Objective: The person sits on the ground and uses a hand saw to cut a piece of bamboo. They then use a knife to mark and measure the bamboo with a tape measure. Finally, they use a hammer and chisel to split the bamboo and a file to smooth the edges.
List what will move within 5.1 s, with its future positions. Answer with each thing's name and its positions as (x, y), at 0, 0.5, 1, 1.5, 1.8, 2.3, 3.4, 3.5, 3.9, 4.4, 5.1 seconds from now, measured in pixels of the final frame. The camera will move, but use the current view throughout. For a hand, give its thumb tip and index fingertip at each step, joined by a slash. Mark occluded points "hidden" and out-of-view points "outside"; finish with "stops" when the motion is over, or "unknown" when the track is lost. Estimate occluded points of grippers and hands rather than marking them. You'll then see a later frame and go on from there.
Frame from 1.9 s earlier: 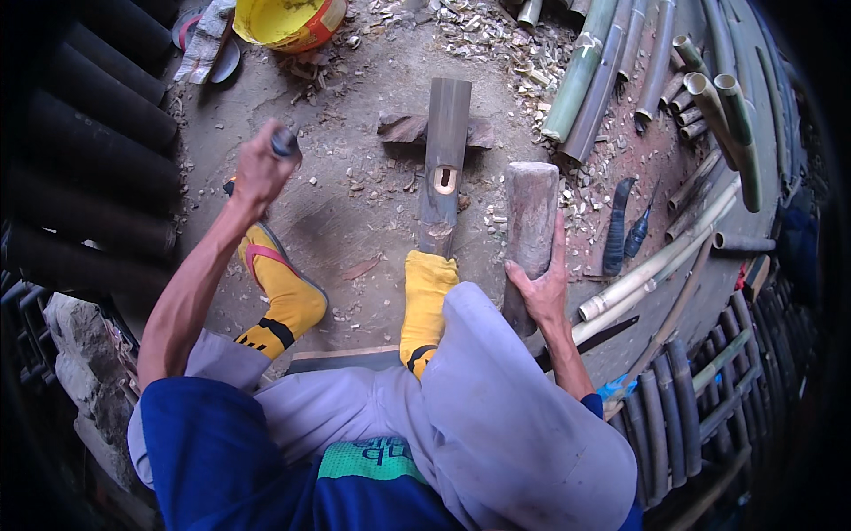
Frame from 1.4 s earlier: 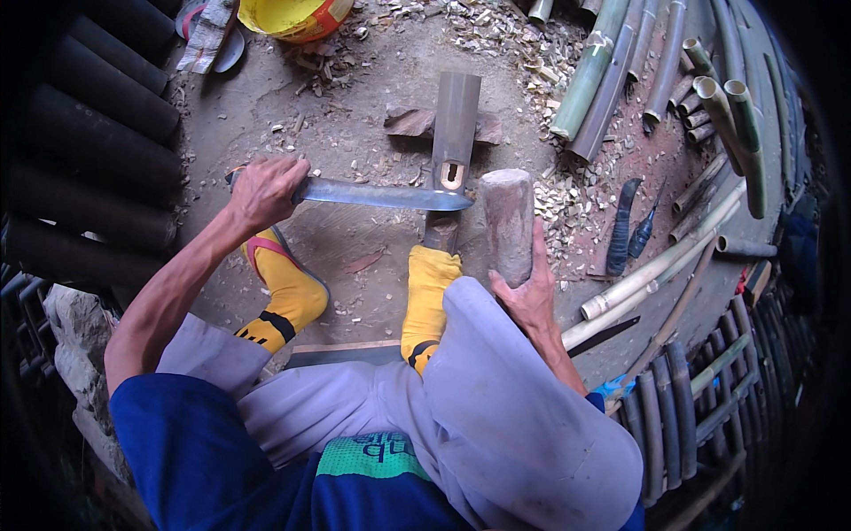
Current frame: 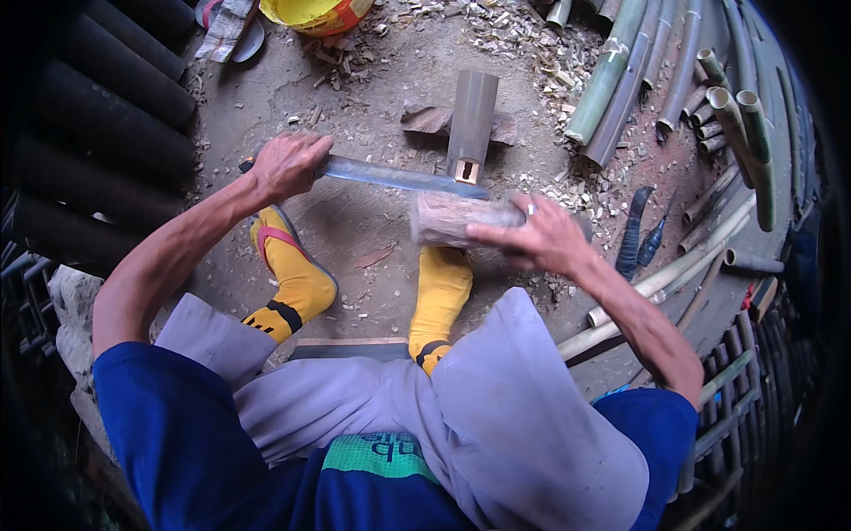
long straight machete: (382, 175) (383, 179) (405, 117) (393, 146) (389, 152) (388, 150) (515, 105) (611, 182) (620, 206) (611, 220) (611, 220)
wooden log mallet: (479, 222) (447, 295) (581, 199) (566, 208) (568, 214) (562, 205) (521, 251) (519, 253) (510, 260) stops
left hand: (311, 166)/(316, 155) (312, 162)/(319, 150) (325, 146)/(325, 129) (319, 159)/(317, 145) (319, 163)/(318, 148) (319, 167)/(321, 150) (492, 229)/(478, 205) (546, 275)/(541, 228) (457, 220)/(436, 189) (469, 208)/(453, 185) (470, 196)/(454, 184)
right hand: (504, 258)/(465, 239) (487, 280)/(452, 278) (562, 225)/(612, 170) (547, 241)/(608, 184) (549, 244)/(609, 189) (544, 239)/(602, 175) (496, 285)/(546, 247) (505, 271)/(541, 243) (585, 243)/(604, 243) (556, 293)/(578, 279) (616, 374)/(628, 371)

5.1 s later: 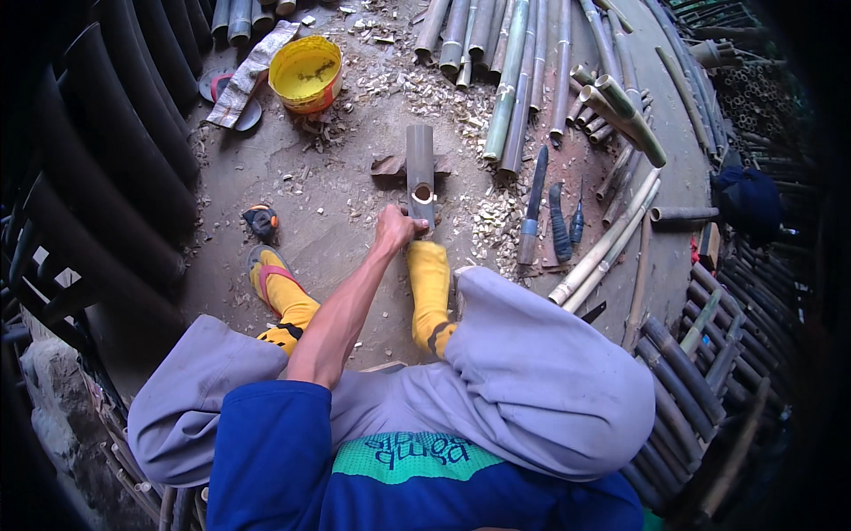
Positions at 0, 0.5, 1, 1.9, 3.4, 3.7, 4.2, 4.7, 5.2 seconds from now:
curved carving knife with wrapped handle: (558, 222) (558, 222) (558, 222) (525, 173) (455, 231) (438, 243) (443, 239) stops
left hand: (424, 223)/(410, 219) (416, 224)/(407, 221) (418, 230)/(410, 225) (417, 227)/(406, 217) (385, 243)/(385, 237) (387, 245)/(386, 239) (383, 247)/(382, 240) (387, 244)/(385, 238) (393, 240)/(391, 233)
right hand: (594, 338)/(604, 334) (529, 336)/(537, 327) (529, 273)/(537, 262) (519, 195)/(535, 173) (456, 248)/(451, 248) (439, 241)/(436, 244) (441, 244)/(441, 245) (444, 251)/(443, 252) (447, 249)/(446, 248)

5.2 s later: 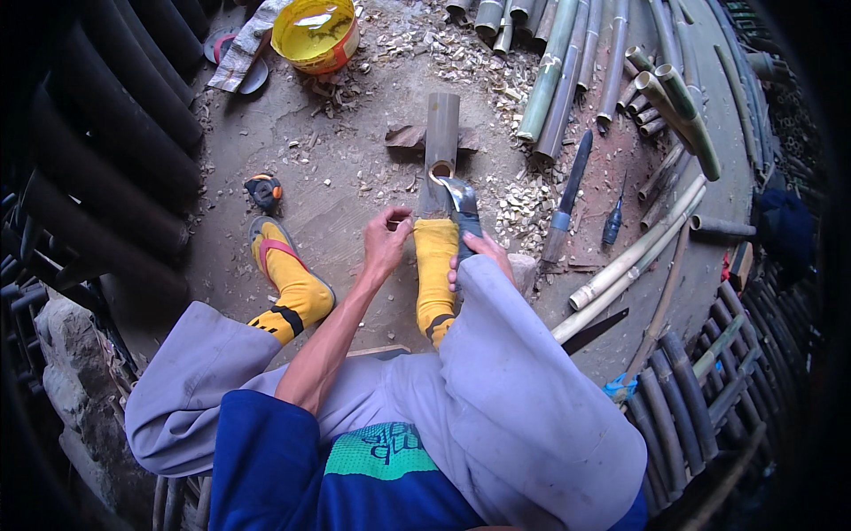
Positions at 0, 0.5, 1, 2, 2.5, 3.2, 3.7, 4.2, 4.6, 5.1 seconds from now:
curved carving knife with wrapped handle: (467, 223) (486, 233) (501, 198) (490, 191) (495, 197) (492, 178) (493, 192) (463, 164) (402, 231) (398, 136)
left hand: (409, 219)/(408, 211) (488, 211)/(492, 222) (475, 185)/(498, 191) (471, 179)/(487, 183) (472, 188)/(489, 192) (459, 176)/(477, 174) (467, 179)/(479, 186) (460, 210)/(449, 194) (392, 260)/(383, 245) (370, 121)/(375, 121)
right hand: (467, 238)/(466, 235) (489, 255)/(488, 210) (520, 207)/(484, 189) (497, 201)/(484, 184) (495, 203)/(486, 187) (485, 186)/(477, 175) (483, 195)/(481, 182) (490, 163)/(482, 116) (394, 239)/(383, 233) (391, 153)/(402, 123)

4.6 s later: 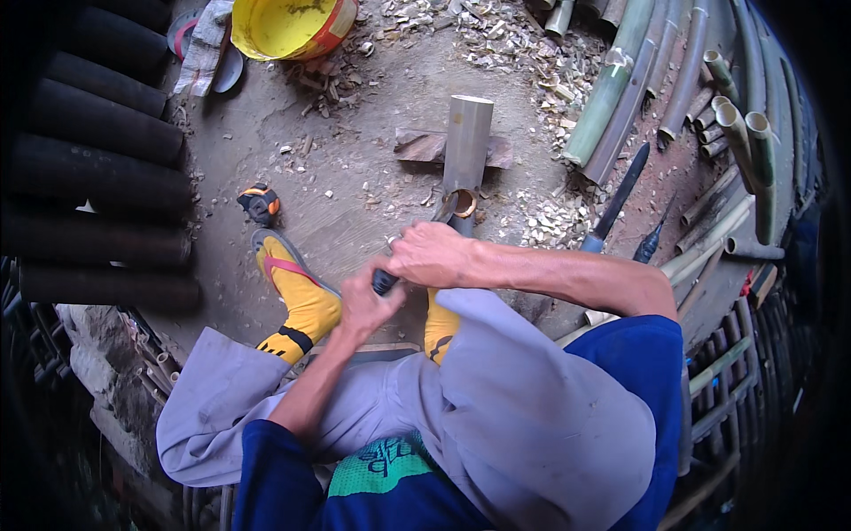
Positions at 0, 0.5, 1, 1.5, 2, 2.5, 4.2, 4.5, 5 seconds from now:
curved carving knife with wrapped handle: (412, 252) (405, 158) (413, 273) (376, 248) (388, 264) (382, 246) (419, 281) (401, 261) (414, 165)
left hand: (401, 283)/(392, 265) (367, 137)/(375, 135) (396, 300)/(391, 271) (336, 240)/(342, 226) (377, 285)/(373, 262) (365, 269)/(360, 248) (424, 311)/(411, 290) (389, 287)/(380, 268) (368, 149)/(376, 141)
right hand: (403, 265)/(391, 256) (396, 182)/(410, 143) (412, 275)/(385, 259) (391, 256)/(374, 226) (404, 268)/(380, 255) (395, 250)/(379, 241) (432, 286)/(433, 283) (405, 267)/(398, 262) (413, 186)/(419, 142)

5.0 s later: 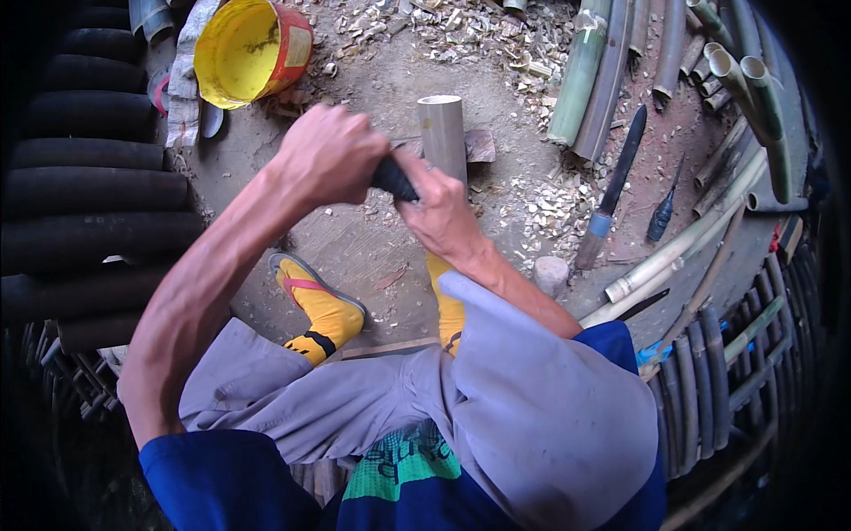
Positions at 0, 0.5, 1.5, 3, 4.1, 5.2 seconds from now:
curved carving knife with wrapped handle: (394, 177) (471, 214) (505, 240) (651, 185) (632, 275) (632, 275)
long green bamboo pole: (581, 69) (581, 69) (581, 69) (581, 69) (611, 170) (624, 436)
left hand: (347, 169)/(353, 161) (477, 297)/(451, 216) (498, 219)/(512, 227) (457, 208)/(457, 198) (504, 206)/(497, 142) (571, 350)/(560, 364)
right hand: (398, 196)/(393, 154) (465, 248)/(475, 174) (516, 254)/(501, 229) (641, 194)/(653, 196) (513, 276)/(531, 241) (540, 299)/(592, 222)

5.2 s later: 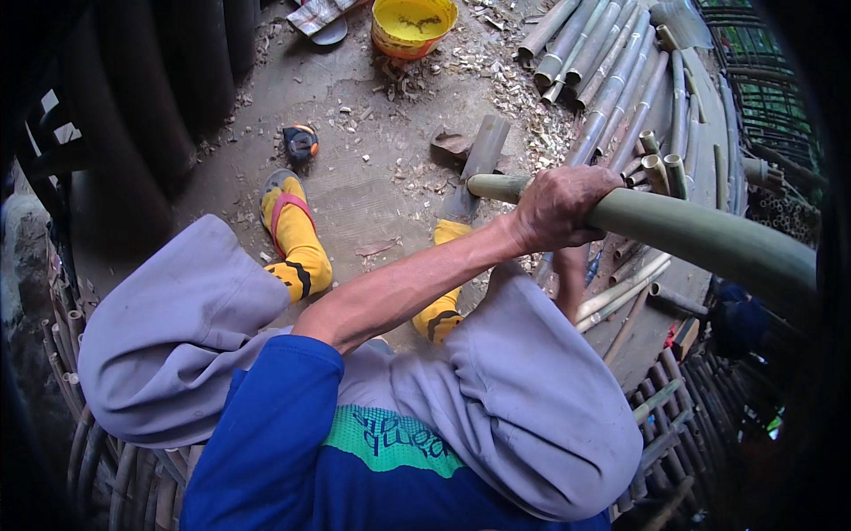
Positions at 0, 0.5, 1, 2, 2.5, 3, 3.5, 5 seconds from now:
wooden log mallet: hidden hidden hidden hidden (682, 329) hidden hidden (479, 255)
long green bamboo pole: (652, 219) (624, 257) (622, 231) hidden hidden (810, 273) (798, 253) (628, 241)
left hand: (595, 217)/(610, 181) (602, 243)/(608, 216) (589, 220)/(595, 194) (774, 383)/(804, 293) (802, 371)/(815, 311) (800, 352)/(810, 297) (810, 338)/(816, 287) (532, 223)/(538, 194)

